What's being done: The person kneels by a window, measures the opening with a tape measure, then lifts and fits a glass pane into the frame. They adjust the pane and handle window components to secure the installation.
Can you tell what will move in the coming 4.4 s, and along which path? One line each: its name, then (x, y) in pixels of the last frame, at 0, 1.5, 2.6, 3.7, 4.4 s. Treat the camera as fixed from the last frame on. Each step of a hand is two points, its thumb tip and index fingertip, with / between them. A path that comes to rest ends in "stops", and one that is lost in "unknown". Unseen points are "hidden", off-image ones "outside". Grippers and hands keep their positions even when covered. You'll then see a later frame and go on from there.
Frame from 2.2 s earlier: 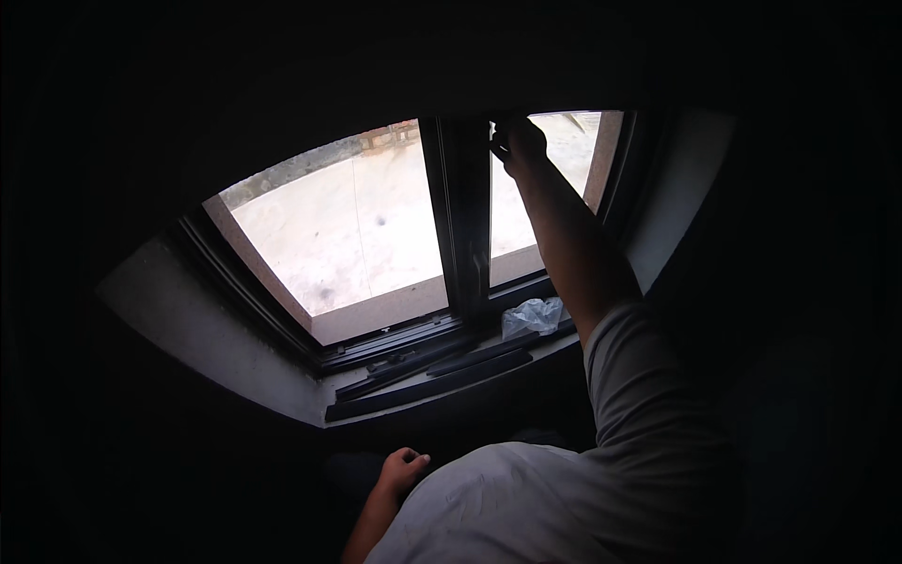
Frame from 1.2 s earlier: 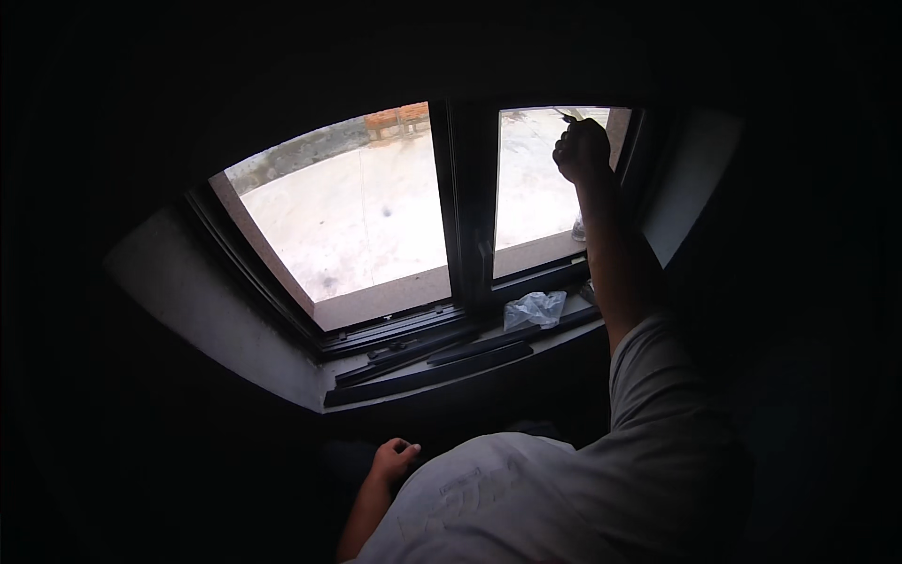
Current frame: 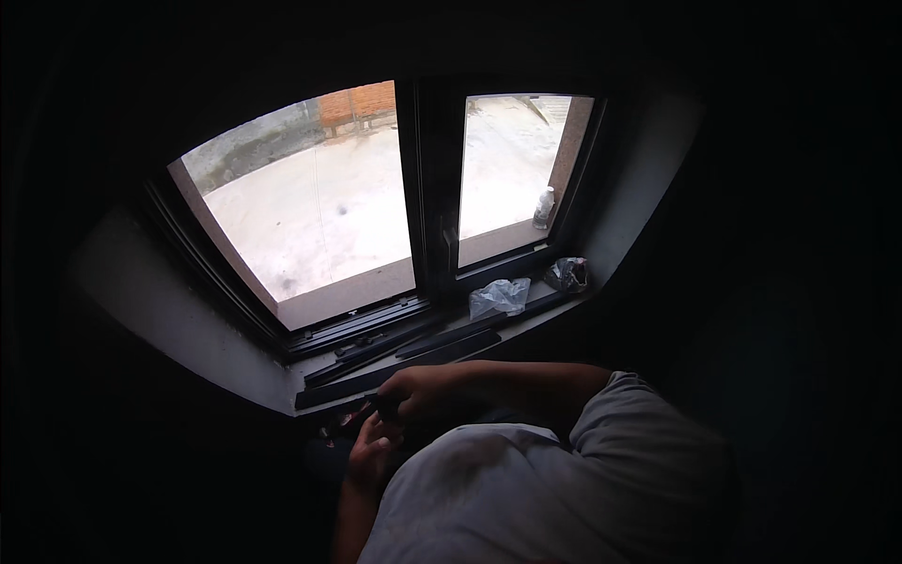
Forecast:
long red and white tape strip: (352, 417) (385, 412) (380, 428) (373, 414) (373, 412)
left hand: (385, 441)/(385, 413) (378, 428)/(376, 409) (369, 446)/(373, 447) (344, 457)/(337, 448) (333, 458)/(335, 449)
right hand: (398, 418)/(386, 417) (393, 382)/(379, 396) (389, 416)/(402, 416) (411, 367)/(419, 367) (413, 360)/(420, 359)

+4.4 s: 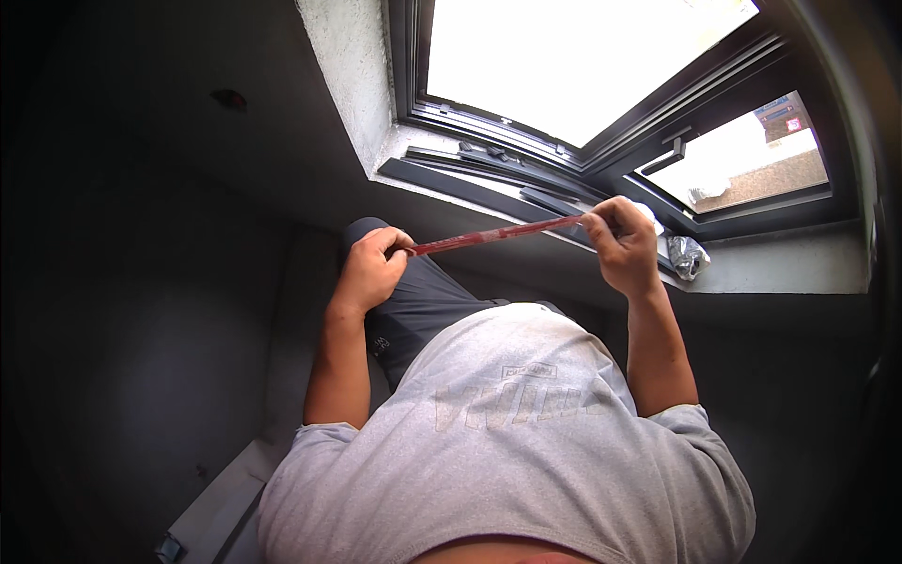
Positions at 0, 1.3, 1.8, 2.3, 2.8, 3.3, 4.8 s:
long red and white tape strip: (496, 234) (444, 237) (450, 215) (478, 204) (476, 266) (506, 445) (479, 522)
left hand: (400, 251)/(408, 243) (315, 189)/(304, 202) (239, 194)/(235, 206) (180, 219)/(180, 228) (147, 250)/(146, 252) (125, 307)/(120, 313) (150, 378)/(146, 389)
right hand: (589, 217)/(593, 222) (575, 287)/(600, 290) (690, 263)/(707, 277) (791, 254)/(790, 269) (810, 291)/(808, 301) (839, 359)/(836, 363) (798, 422)/(793, 430)

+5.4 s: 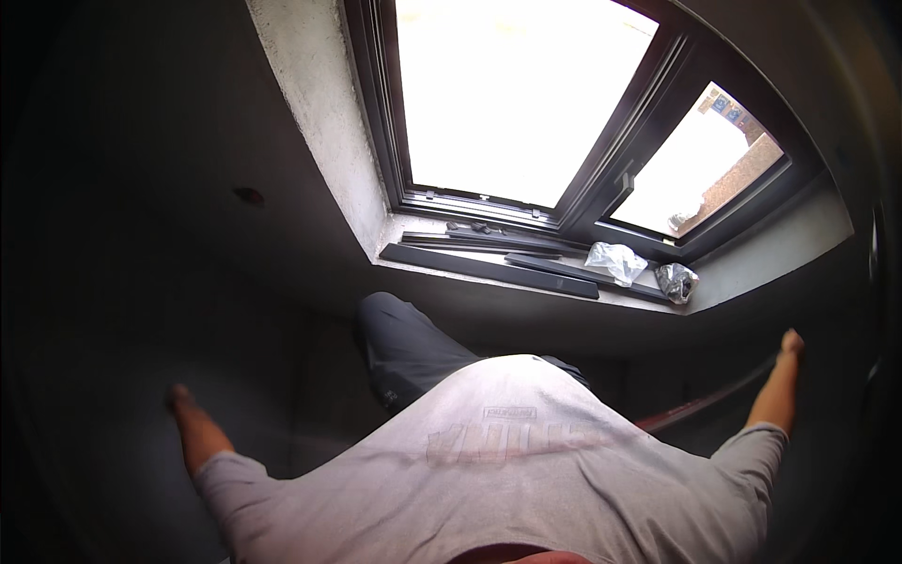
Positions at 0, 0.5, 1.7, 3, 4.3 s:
long red and white tape strip: (564, 446) (461, 327) (462, 305) (461, 299) (487, 288)
left hand: (194, 374)/(190, 386) (252, 244)/(252, 264) (420, 311)/(398, 301) (269, 306)/(264, 284) (313, 313)/(326, 307)
right hand: (782, 320)/(784, 330) (689, 201)/(695, 227) (496, 331)/(484, 307) (705, 255)/(696, 258) (704, 234)/(703, 240)

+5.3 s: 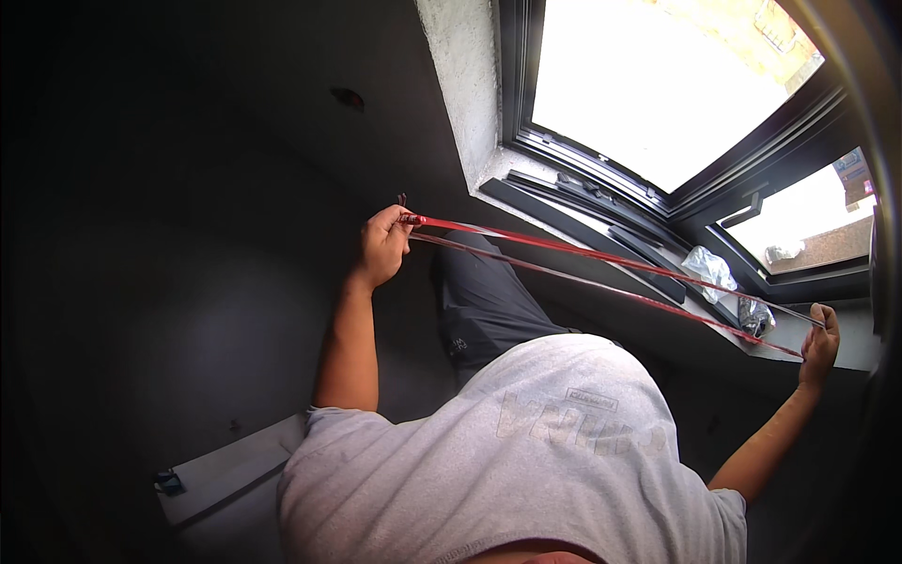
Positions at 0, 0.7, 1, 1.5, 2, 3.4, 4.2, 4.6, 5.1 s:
long red and white tape strip: (603, 257) (601, 270) (600, 264) (590, 247) (568, 243) (539, 341) (516, 253) (500, 251) (672, 318)
left hand: (407, 218)/(414, 224) (385, 208)/(385, 183) (385, 205)/(387, 215) (374, 203)/(372, 217) (338, 193)/(339, 208) (274, 143)/(285, 188) (468, 174)/(466, 205) (406, 162)/(409, 176) (265, 215)/(274, 223)
right hand: (816, 305)/(812, 312) (840, 323)/(829, 311) (835, 313)/(823, 305) (841, 318)/(834, 305) (849, 335)/(851, 322) (814, 325)/(810, 341) (547, 266)/(560, 308) (564, 286)/(585, 322) (749, 291)/(747, 319)

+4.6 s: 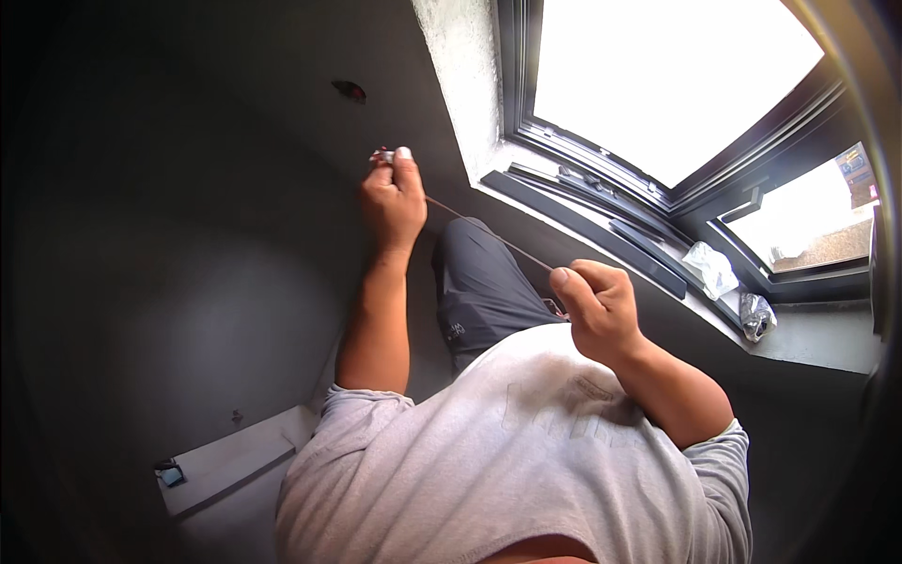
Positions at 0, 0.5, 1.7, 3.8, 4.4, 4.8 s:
long red and white tape strip: (493, 237) (669, 309) (635, 350) (616, 379) (545, 184) (543, 259)
left hand: (404, 150)/(407, 165) (269, 204)/(278, 213) (370, 201)/(368, 213) (190, 225)/(191, 229) (611, 250)/(619, 271) (625, 281)/(632, 304)
right hand: (556, 271)/(578, 308) (747, 283)/(745, 312) (676, 294)/(659, 317) (816, 372)/(802, 389) (690, 268)/(685, 249) (678, 259)/(682, 246)

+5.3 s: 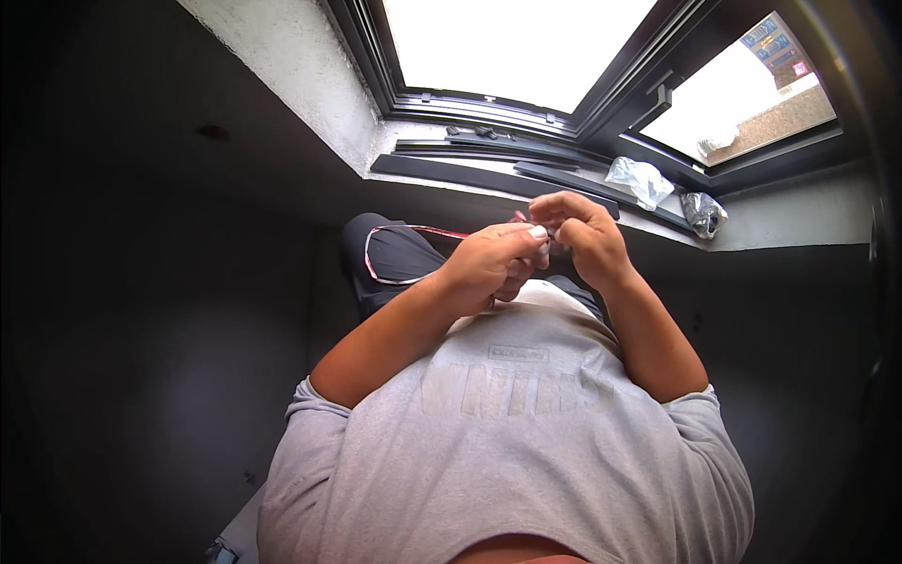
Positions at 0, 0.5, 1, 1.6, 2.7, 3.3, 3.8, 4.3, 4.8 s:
long red and white tape strip: (430, 230) (509, 265) (464, 198) (518, 199) (483, 207) (468, 207) (530, 207) (490, 220) (548, 237)
left hand: (537, 234)/(541, 259) (503, 231)/(507, 247) (141, 210)/(149, 210) (450, 200)/(467, 218) (516, 251)/(509, 275) (332, 191)/(337, 214) (420, 241)/(427, 247) (383, 229)/(392, 237) (452, 270)/(461, 276)
right hand: (562, 227)/(537, 211) (543, 251)/(529, 240) (693, 221)/(687, 246) (576, 170)/(562, 190) (527, 269)/(489, 224) (598, 214)/(597, 242) (657, 174)/(646, 186) (598, 236)/(595, 231) (621, 186)/(611, 156)

